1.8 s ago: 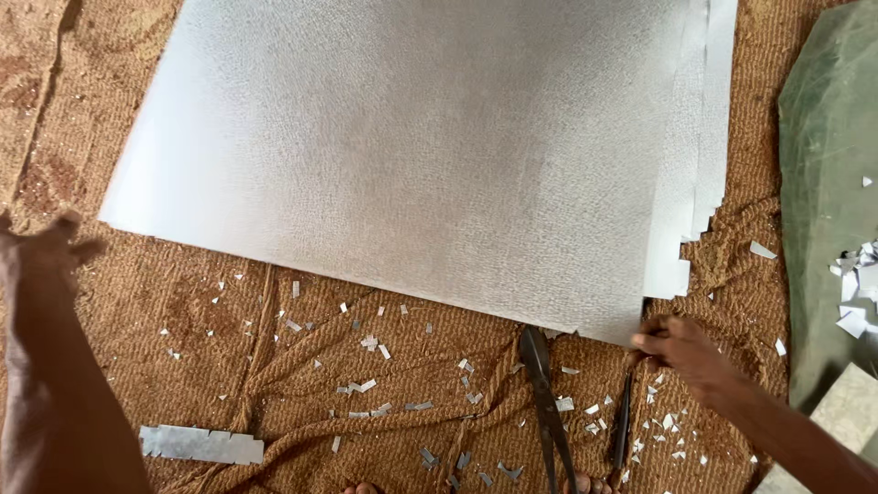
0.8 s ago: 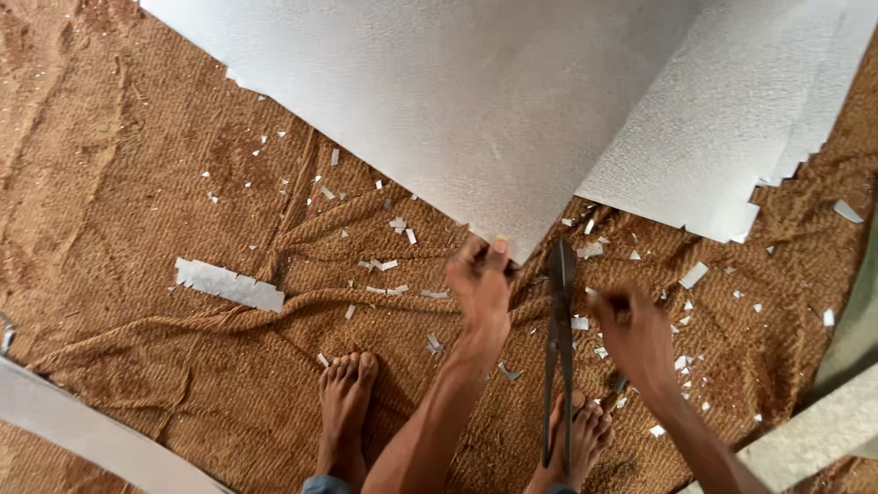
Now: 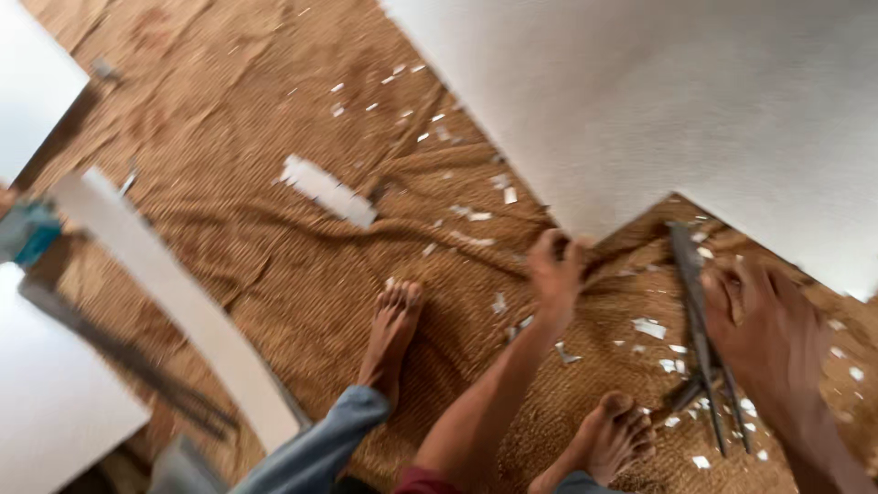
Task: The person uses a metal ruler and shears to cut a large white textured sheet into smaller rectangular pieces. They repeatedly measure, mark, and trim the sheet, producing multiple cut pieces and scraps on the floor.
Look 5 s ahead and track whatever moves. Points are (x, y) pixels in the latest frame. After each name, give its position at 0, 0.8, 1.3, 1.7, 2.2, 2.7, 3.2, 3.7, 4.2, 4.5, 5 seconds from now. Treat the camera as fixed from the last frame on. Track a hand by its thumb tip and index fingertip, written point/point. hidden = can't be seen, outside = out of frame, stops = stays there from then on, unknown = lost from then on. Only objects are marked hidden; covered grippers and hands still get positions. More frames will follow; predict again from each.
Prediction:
large textured silver metal sheet: (604, 82) (542, 71) (596, 100) (601, 107) (598, 112) (601, 116) stops
notched metal ruler strip: (328, 191) (501, 219) (623, 239) (596, 252) (650, 215) (658, 212) (640, 225) (648, 213) (631, 229) (629, 284) (625, 372)
left hand: (584, 232)/(578, 229) (566, 218)/(566, 225) (565, 236)/(567, 232) (564, 227)/(567, 231) (574, 230)/(573, 231) (567, 225)/(569, 229) (567, 225)/(569, 230) (567, 224)/(569, 229) (563, 224)/(566, 236) (553, 224)/(554, 225) (574, 234)/(565, 235)
right hand: (707, 278)/(724, 274) (365, 139)/(350, 145) (610, 232)/(614, 221) (591, 243)/(603, 233) (636, 203)/(640, 204) (658, 194)/(650, 203) (635, 198)/(632, 202) (646, 187)/(631, 200) (630, 203)/(619, 214) (578, 256)/(565, 254) (678, 325)/(696, 320)

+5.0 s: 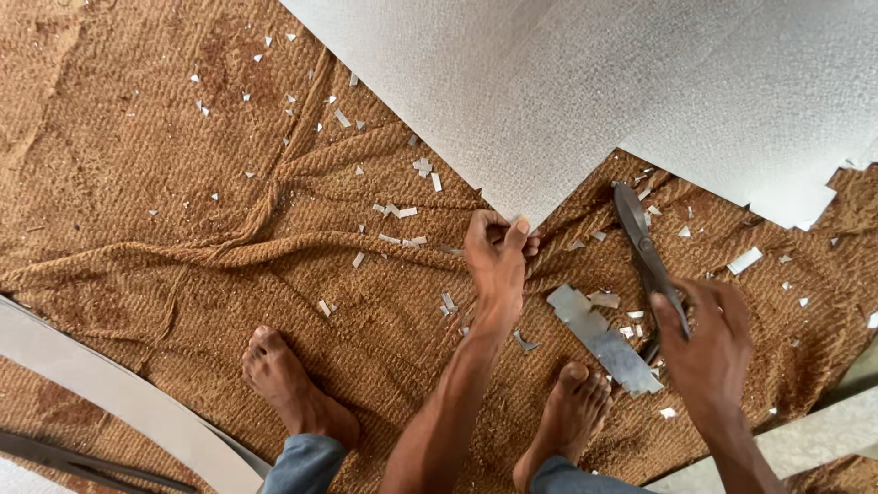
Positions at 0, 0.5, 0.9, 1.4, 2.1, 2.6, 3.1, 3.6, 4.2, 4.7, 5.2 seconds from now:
large textured silver metal sheet: (532, 80) (508, 66) (502, 71) (504, 82) (498, 68) (498, 75) (506, 85) stops
long-handled metal shears: (654, 274) (657, 280) (646, 278) (600, 309) (556, 276) (545, 264) (551, 264) (551, 263) (591, 214) (572, 240) (539, 337)
left hand: (522, 223)/(512, 226) (481, 205)/(480, 203) (478, 216)/(481, 201) (478, 218)/(475, 200) (481, 214)/(476, 197) (479, 213)/(474, 196) (486, 200)/(479, 204) (485, 201)/(479, 203) (484, 200)/(482, 202) (423, 215)/(421, 211) (466, 186)/(475, 194)
right hand: (647, 307)/(664, 292) (683, 379)/(717, 378) (663, 375)/(657, 387) (651, 376)/(646, 364) (616, 352)/(614, 335) (604, 345)/(600, 315) (603, 334)/(616, 343) (601, 333)/(621, 350) (659, 243)/(679, 244) (680, 295)/(687, 287) (597, 378)/(599, 357)

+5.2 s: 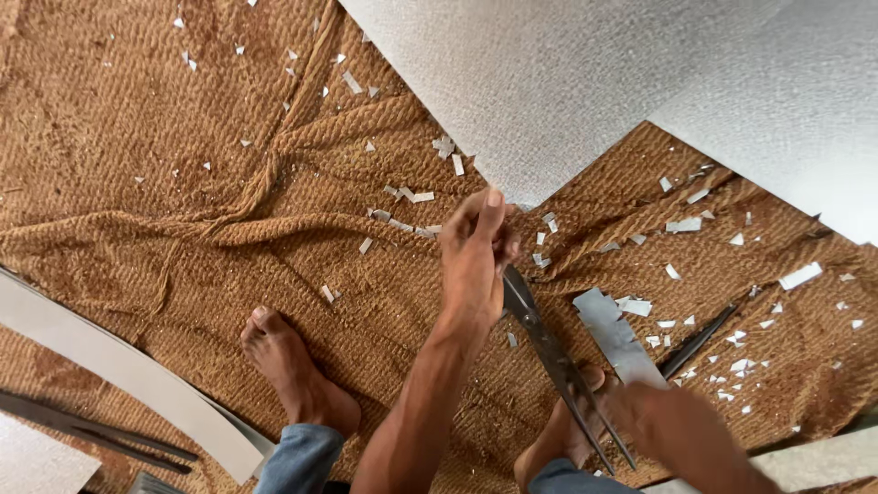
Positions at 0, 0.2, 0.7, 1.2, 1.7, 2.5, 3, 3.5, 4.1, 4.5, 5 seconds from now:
large textured silver metal sheet: (556, 71) (563, 64) (556, 47) (553, 63) (529, 78) (530, 83) (532, 80) (534, 84) (523, 90) (517, 106) (499, 102)
notched metal ruler strip: (619, 343) (619, 343) (619, 343) (615, 335) (612, 232) (555, 194) (531, 187) (534, 190) (539, 183) (539, 192) (534, 194)
left hand: (493, 193)/(502, 198) (505, 182)/(504, 211) (508, 172)/(514, 192) (505, 190)/(506, 206) (455, 224)/(464, 247) (436, 220)/(460, 240) (476, 219)/(470, 224) (481, 219)/(459, 234) (497, 210)/(459, 194) (491, 221)/(445, 200) (484, 224)/(444, 195)
right hand: (615, 400)/(619, 377) (564, 241)/(572, 221) (518, 194)/(531, 186) (587, 336)/(628, 302) (582, 274)/(575, 217) (543, 214)/(523, 217) (539, 217)/(517, 201) (565, 193)/(536, 194) (561, 215)/(541, 198) (601, 466)/(619, 433) (609, 443)/(646, 423)

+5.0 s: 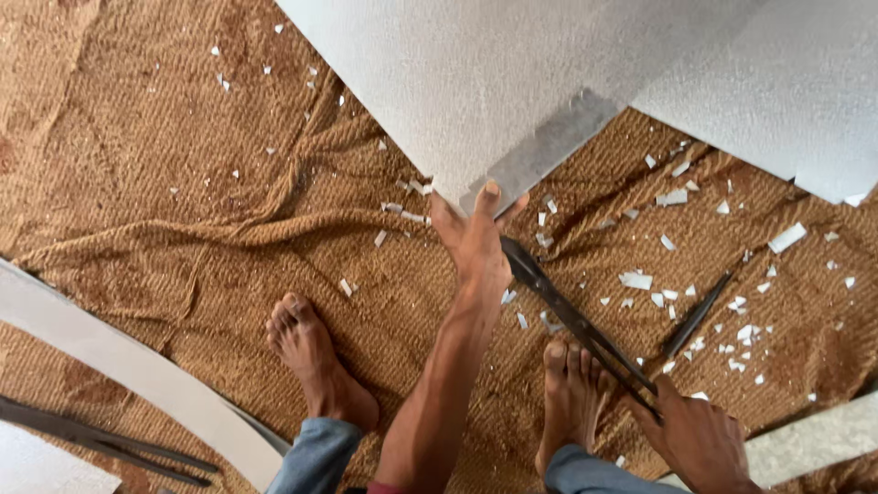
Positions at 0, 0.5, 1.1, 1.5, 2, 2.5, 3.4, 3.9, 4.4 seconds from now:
large textured silver metal sheet: (501, 75) (508, 48) (507, 54) (508, 49) (513, 52) (511, 58) (515, 64) stops
notched metal ruler strip: (538, 151) (545, 136) (546, 132) (547, 130) (547, 128) (545, 132) (546, 133) (543, 133) (504, 107)
long-handled metal shears: (576, 327) (615, 273) (621, 293) (596, 249) (590, 249) (585, 255) (571, 269) stops
left hand: (496, 180)/(457, 162) (498, 160)/(457, 154) (496, 159)/(460, 155) (498, 159)/(467, 153) (497, 157)/(466, 152) (494, 159)/(476, 162) (492, 163)/(474, 175) (491, 163)/(475, 175) (442, 158)/(476, 182)
right hand: (632, 408)/(666, 388) (660, 361)/(675, 383) (669, 367)/(664, 379) (646, 310)/(641, 282) (640, 320)/(640, 301) (623, 322)/(640, 343) (630, 344)/(620, 321) (612, 345)/(613, 320) (626, 358)/(612, 320)

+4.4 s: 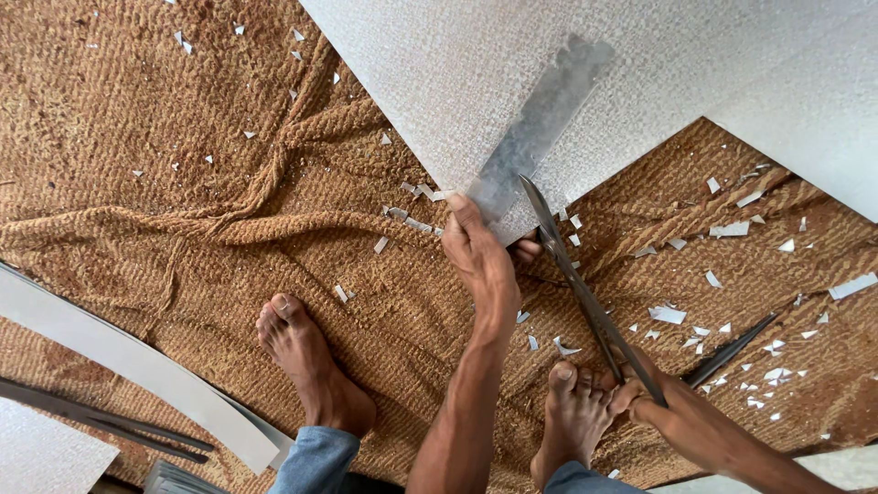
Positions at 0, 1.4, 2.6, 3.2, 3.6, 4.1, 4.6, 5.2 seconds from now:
large textured silver metal sheet: (556, 82) (562, 84) (558, 79) (554, 82) (556, 75) (612, 74) (672, 34) (677, 37)
notched metal ruler strip: (538, 126) (520, 112) (520, 112) (520, 112) (519, 111) (694, 163) (754, 176) (754, 176)
long-handled metal shears: (583, 292) (612, 304) (600, 311) (586, 287) (581, 281) (699, 356) (754, 363) (748, 368)
left hand: (456, 194)/(494, 212) (503, 201)/(491, 225) (502, 205)/(489, 210) (503, 201)/(497, 206) (457, 196)/(450, 196) (708, 289)/(670, 244) (791, 315)/(742, 255) (782, 322)/(722, 249)
right hand: (637, 410)/(625, 356) (651, 411)/(632, 351) (656, 418)/(640, 367) (643, 405)/(624, 359) (631, 390)/(632, 355) (645, 461)/(616, 428) (650, 416)/(631, 429) (669, 420)/(626, 405)

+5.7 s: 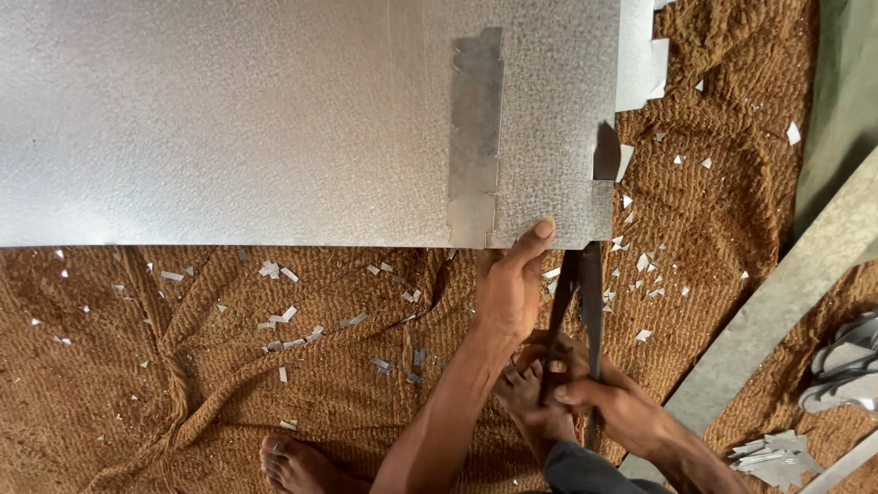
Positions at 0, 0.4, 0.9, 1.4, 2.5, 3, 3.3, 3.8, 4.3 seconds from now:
large textured silver metal sheet: (311, 121) (316, 121) (321, 121) (310, 120) (257, 136) (267, 110) (294, 41) outside outside
notched metal ruler strip: (475, 137) (475, 137) (475, 137) (475, 137) (473, 162) (285, 243) (8, 387) stops
long-handled metal shears: (586, 268) (590, 253) (586, 255) (670, 185) (639, 351) stops
left hand: (548, 237)/(498, 201) (546, 235)/(518, 200) (548, 233)/(524, 199) (546, 236)/(497, 203) (485, 231)/(513, 240) (300, 333)/(346, 310) (244, 318)/(156, 301) (138, 204)/(156, 152) (162, 180)/(145, 127)
right hand: (565, 386)/(540, 333) (561, 342)/(548, 336) (558, 358)/(555, 352) (715, 311)/(732, 296) (637, 183)/(631, 191) (615, 193)/(610, 182) (699, 125)/(694, 113) (708, 58)/(725, 59) (658, 86)/(673, 66)

